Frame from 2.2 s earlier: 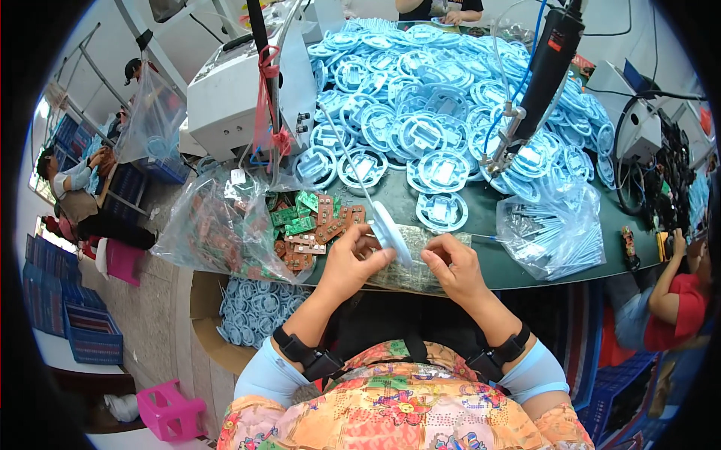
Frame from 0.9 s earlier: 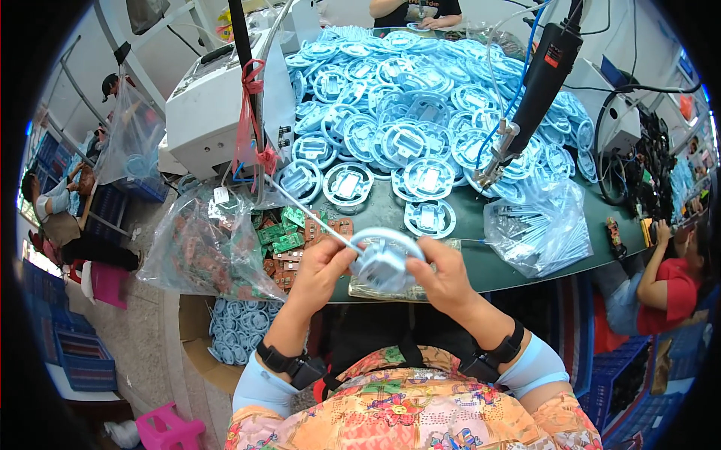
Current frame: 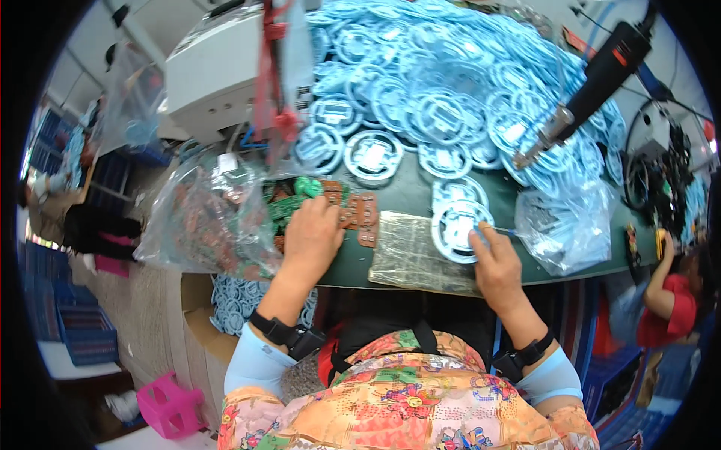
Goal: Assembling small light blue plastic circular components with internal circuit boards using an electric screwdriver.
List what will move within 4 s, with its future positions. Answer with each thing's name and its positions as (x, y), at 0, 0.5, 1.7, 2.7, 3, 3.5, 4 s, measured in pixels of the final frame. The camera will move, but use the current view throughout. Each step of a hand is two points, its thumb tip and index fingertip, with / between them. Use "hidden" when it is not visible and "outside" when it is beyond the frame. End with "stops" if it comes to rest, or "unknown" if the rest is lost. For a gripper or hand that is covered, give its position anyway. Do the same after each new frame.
light blue plastic ring housing: (462, 232) (470, 208) (424, 245) stops
brown circuit board: hidden (397, 263) (390, 249) (418, 246) (418, 245) (414, 246) (410, 245)
left hand: (338, 232)/(337, 212) (379, 267)/(399, 257) (383, 253)/(386, 242) (412, 249)/(418, 239) (407, 260)/(416, 241) (403, 263)/(412, 241) (400, 264)/(409, 243)
right hand: (481, 254)/(474, 234) (480, 231)/(478, 212) (441, 282)/(437, 261) (444, 277)/(437, 261) (513, 240)/(515, 225) (559, 229)/(557, 228) (562, 213)/(567, 206)

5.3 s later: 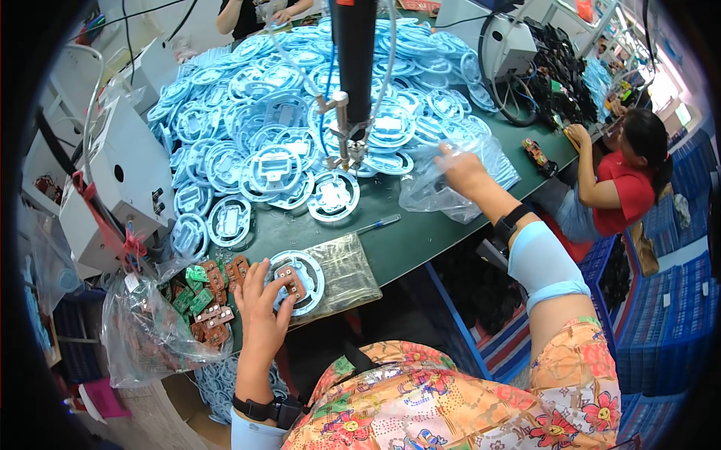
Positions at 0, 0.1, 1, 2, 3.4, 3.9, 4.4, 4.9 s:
light blue plastic ring housing: (292, 282) (294, 282) (297, 283) (303, 285) (304, 285) (306, 282) stops
brown circuit board: (291, 283) (293, 282) (294, 283) (300, 287) (301, 286) (302, 284) stops
clear plastic bag of blue rods: (458, 178) (459, 179) (447, 177) (375, 206) stops
black electric screwdriver: (355, 62) (355, 62) (355, 62) (355, 62) (355, 62) (323, 83) (256, 156) (258, 152)
left hand: (289, 301)/(285, 281) (291, 300)/(287, 280) (294, 302)/(289, 282) (320, 316)/(294, 283) (322, 318)/(298, 283) (324, 315)/(299, 280) stops
right hand: (444, 166)/(439, 160) (458, 171)/(452, 164) (398, 205)/(398, 187) (359, 270)/(354, 264) (385, 107)/(390, 65) (290, 99)/(295, 56) (223, 191)/(234, 148) (228, 193)/(236, 151)

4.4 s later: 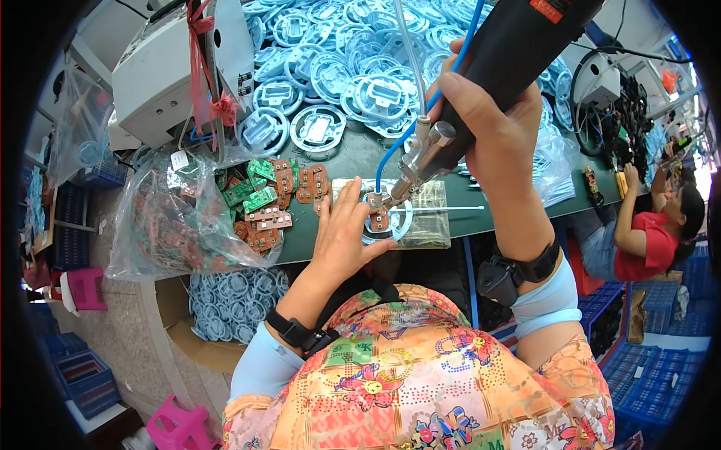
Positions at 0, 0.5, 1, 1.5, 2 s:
black electric screwdriver: (496, 73) (490, 71) (531, 71) (483, 54) (508, 73)
right hand: (441, 81)/(451, 53) (433, 86)/(447, 57) (507, 44)/(511, 13) (448, 43)/(457, 13) (509, 28)/(491, 16)

